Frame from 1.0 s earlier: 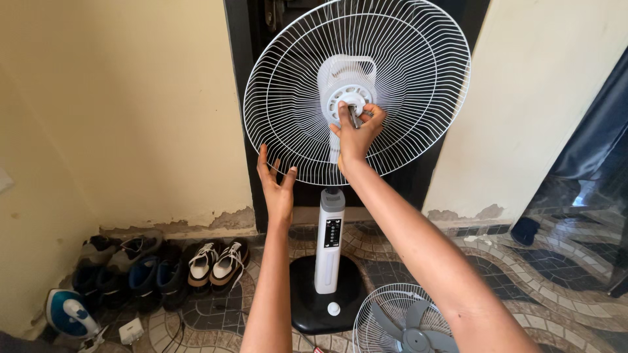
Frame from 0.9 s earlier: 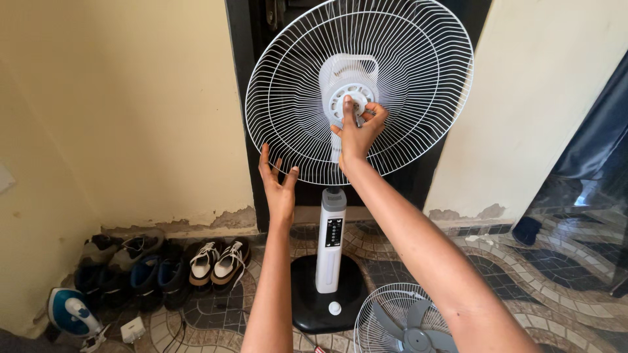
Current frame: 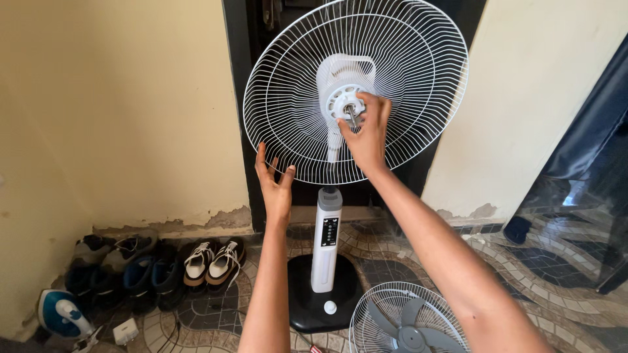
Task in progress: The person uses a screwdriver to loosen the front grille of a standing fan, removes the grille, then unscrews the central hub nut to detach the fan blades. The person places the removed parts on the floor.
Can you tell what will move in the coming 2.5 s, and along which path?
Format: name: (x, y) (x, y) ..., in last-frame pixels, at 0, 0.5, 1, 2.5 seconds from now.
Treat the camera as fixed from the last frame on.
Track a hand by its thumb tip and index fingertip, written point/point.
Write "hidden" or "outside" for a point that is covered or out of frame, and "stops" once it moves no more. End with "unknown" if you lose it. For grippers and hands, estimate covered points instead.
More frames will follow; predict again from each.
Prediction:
right hand: (343, 122)/(360, 97) (338, 104)/(363, 107) (333, 114)/(357, 95) (339, 120)/(348, 97)

